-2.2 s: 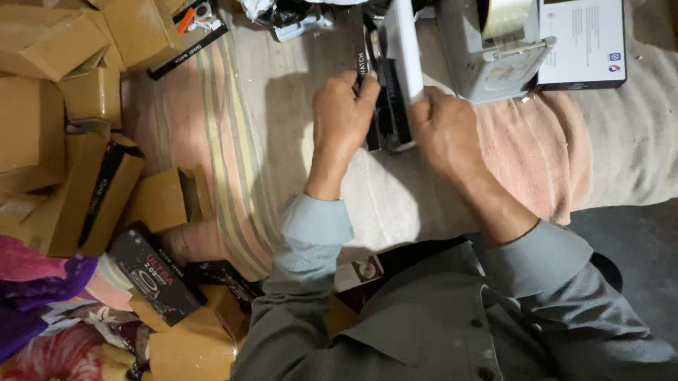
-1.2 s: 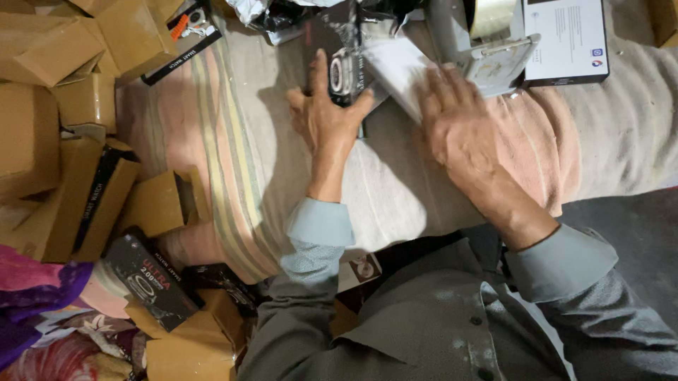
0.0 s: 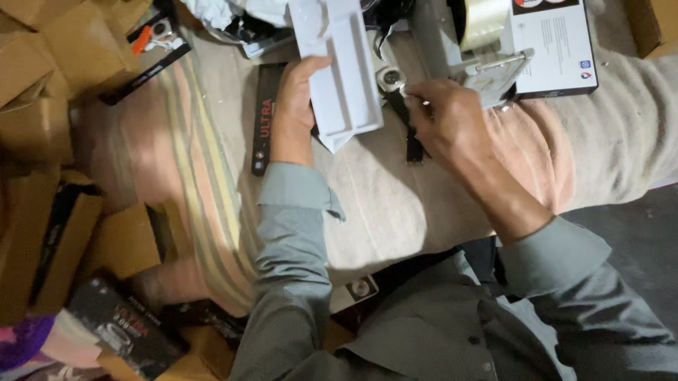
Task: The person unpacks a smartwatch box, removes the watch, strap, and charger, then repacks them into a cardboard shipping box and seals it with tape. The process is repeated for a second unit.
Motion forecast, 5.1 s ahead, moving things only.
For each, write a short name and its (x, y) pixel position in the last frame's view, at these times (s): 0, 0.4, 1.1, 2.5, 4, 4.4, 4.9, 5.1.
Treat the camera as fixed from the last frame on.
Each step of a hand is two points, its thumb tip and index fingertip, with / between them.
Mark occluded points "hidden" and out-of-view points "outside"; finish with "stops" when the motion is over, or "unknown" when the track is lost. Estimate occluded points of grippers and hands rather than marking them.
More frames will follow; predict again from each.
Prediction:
white box tray: (337, 61) (335, 79) (384, 110) (376, 115) (378, 119) (373, 116) (348, 110) (351, 110)
smartwatch body: (390, 78) (389, 73) (404, 117) (402, 131) (357, 76) (351, 78) (314, 79) (320, 77)
black ribbed strap half: (399, 108) (399, 108) (399, 108) (399, 108) (399, 108) (399, 108) (397, 128) (409, 124)
left hand: (323, 55)/(338, 49) (311, 55)/(329, 62) (360, 90)/(366, 84) (351, 76)/(364, 78) (343, 74)/(356, 78) (354, 83)/(353, 79) (322, 77)/(317, 70) (313, 74)/(321, 73)
right hand: (413, 100)/(412, 93) (386, 75)/(388, 56) (447, 90)/(398, 105) (423, 111)/(395, 120) (377, 85)/(368, 74) (393, 101)/(383, 92) (410, 146)/(424, 134) (415, 145)/(427, 136)

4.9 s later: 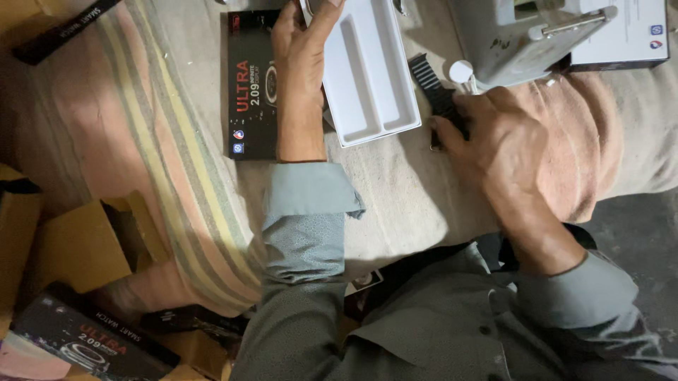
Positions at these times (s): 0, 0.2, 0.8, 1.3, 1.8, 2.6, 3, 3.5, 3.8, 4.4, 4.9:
white box tray: (362, 58) (364, 57) (387, 54) (381, 66) (365, 66) (381, 69) (384, 63) (360, 59) (355, 54) (384, 44) (360, 53)
smartwatch body: (318, 6) (324, 4) outside (347, 14) (349, 15) (351, 18) (354, 10) (350, 7) (347, 6) (342, 2) (314, 3)
black ribbed strap half: (436, 93) (459, 91) (415, 64) (401, 75) (385, 70) (399, 85) (409, 110) hidden hidden hidden hidden
black strap half with buckle: (438, 133) (438, 133) (438, 133) (438, 133) (433, 121) (426, 82) (366, 62) (377, 67) (372, 59) (387, 46) (374, 57)
white charging cable: (465, 78) (465, 78) (465, 78) (465, 78) (465, 78) hidden hidden (459, 89) (464, 82) (385, 68) (338, 60)
left hand: (333, 5)/outside outside outside/(344, 13) (318, 4)/(333, 8) (298, 11)/(307, 13) (322, 7)/outside outside/(345, 20) (281, 9)/(297, 21) (277, 5)/(296, 13) outside/(329, 11) (274, 0)/(291, 22)
right hand: (444, 116)/(465, 102) (455, 117)/(471, 106) (434, 73)/(445, 66) (450, 77)/(454, 99) (440, 129)/(458, 118) (464, 77)/(450, 79) (391, 74)/(404, 43) (476, 108)/(476, 94) (466, 112)/(480, 93) (402, 91)/(414, 80) (444, 92)/(450, 93)

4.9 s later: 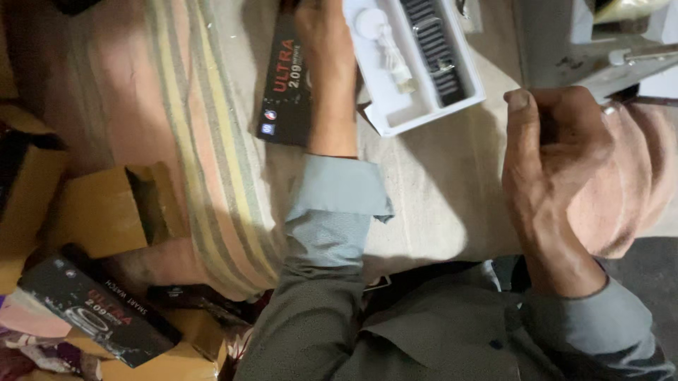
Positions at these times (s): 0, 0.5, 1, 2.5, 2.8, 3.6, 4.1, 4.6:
black smartwatch box lid: (290, 72) (290, 72) (290, 72) (290, 72) (290, 72) (290, 72) (320, 44) (396, 68)
white box tray: (411, 44) (390, 46) (432, 58) (468, 70) (467, 68) (454, 69) (495, 81) (625, 92)
smartwatch body: outside outside outside (455, 1) (454, 3) (465, 1) (536, 2) outside
black strap half with buckle: (435, 51) (414, 52) (454, 76) hidden hidden (467, 123) (494, 122) (560, 150)
white charging cable: (386, 49) (355, 50) (398, 66) (443, 88) (443, 85) (419, 77) (445, 68) (556, 50)
white paper leaflet: (371, 116) (480, 55) (612, 102) (476, 112) (479, 102) (492, 112) (543, 158) outside
left hand: outside/(343, 3) outside outside outside/(442, 13) outside/(442, 15) outside (374, 60)/outside (370, 101)/outside
right hand: (508, 98)/(513, 98) (443, 82)/(447, 55) (580, 122)/(583, 116) (483, 70)/(449, 53) (524, 19)/(488, 23) (497, 88)/(480, 90) (520, 102)/(496, 102) (611, 143)/(585, 127)

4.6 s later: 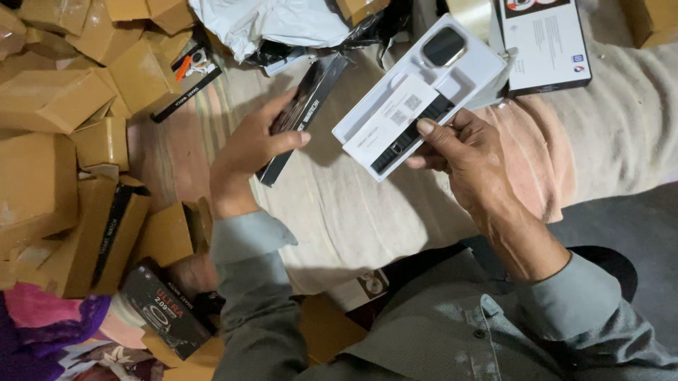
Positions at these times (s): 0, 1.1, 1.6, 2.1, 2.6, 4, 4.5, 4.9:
black smartwatch box lid: (304, 119) (453, 89) (391, 90) (359, 118) (336, 141) stops
white box tray: (420, 97) (444, 106) (385, 107) hidden hidden hidden hidden hidden
brown cardboard shipping box: (362, 8) (362, 8) (362, 8) (362, 8) outside (439, 150) (473, 171) (469, 159)
left hand: (299, 138)/(296, 95) (412, 158)/(426, 56) (375, 152)/(398, 76) (378, 146)/(370, 95) (343, 2)/(336, 4) (411, 158)/(386, 78) (434, 142)/(431, 112) (417, 92)/(439, 81)
right hand: (425, 124)/(419, 122) (433, 113)/(418, 112) (403, 119)/(391, 134) (387, 144)/(393, 104) (406, 127)/(405, 103) (481, 94)/(489, 126) (508, 80)/(481, 106) (504, 74)/(479, 87)

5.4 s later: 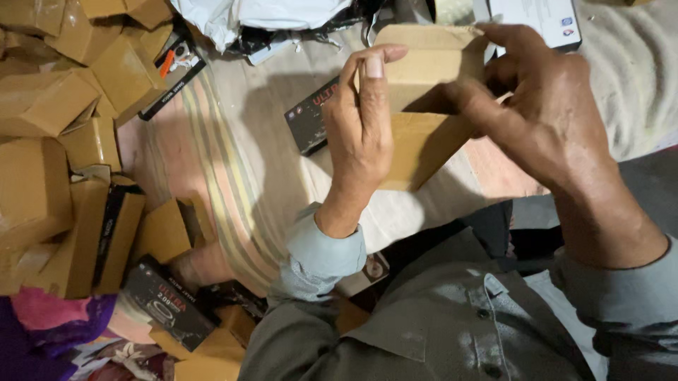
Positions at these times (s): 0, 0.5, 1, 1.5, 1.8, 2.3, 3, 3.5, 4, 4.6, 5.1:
black smartwatch box lid: (316, 116) (324, 117) (328, 117) (523, 30) (537, 53) (467, 47) (360, 77) (394, 74) (394, 57) hidden hidden
brown cardboard shipping box: (424, 119) (322, 135) (243, 156) (353, 116) (404, 115) (389, 125) (358, 99) (380, 91) (375, 84) (371, 61) (378, 60)
left hand: (369, 63)/(393, 58) (251, 90)/(290, 80) (205, 112)/(229, 111) (326, 49)/(340, 45) (375, 31)/(399, 28) (349, 41)/(376, 31) (326, 77)/(332, 59) (382, 71)/(382, 57) (385, 67)/(390, 55) (419, 90)/(375, 20) (421, 101)/(402, 29)
right hand: (471, 82)/(489, 30) (409, 84)/(411, 71) (353, 110)/(374, 88) (593, 63)/(606, 37) (629, 53)/(620, 35) (527, 48)/(535, 9) (393, 98)/(402, 77) (426, 56)/(418, 42) (422, 44)/(421, 25) (420, 54)/(412, 38) (418, 59)/(419, 32)

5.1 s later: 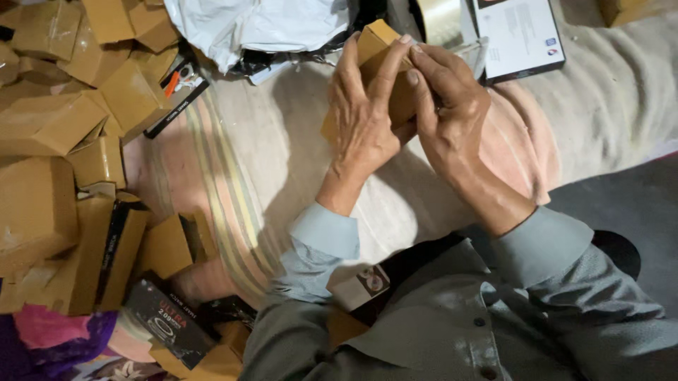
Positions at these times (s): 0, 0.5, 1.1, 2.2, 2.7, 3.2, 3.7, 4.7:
brown cardboard shipping box: (379, 83) (373, 127) (359, 135) (357, 130) (354, 131) (352, 156) (345, 166) (343, 168)
strip of clear tape: hidden hidden hidden (455, 86) (447, 106) (429, 153) (394, 163) (382, 166)
left hand: (419, 118)/(401, 53) (420, 137)/(419, 84) (449, 90)/(416, 86) (430, 105)/(407, 76) (440, 93)/(405, 85) (396, 190)/(409, 138) (416, 209)/(381, 127) (403, 184)/(346, 147)
right hand: (417, 80)/(417, 55) (513, 43)/(514, 41) (451, 18)/(470, 28) (467, 72)/(472, 96) (453, 90)/(454, 101) (450, 138)/(457, 160) (406, 150)/(414, 169) (384, 160)/(404, 163)

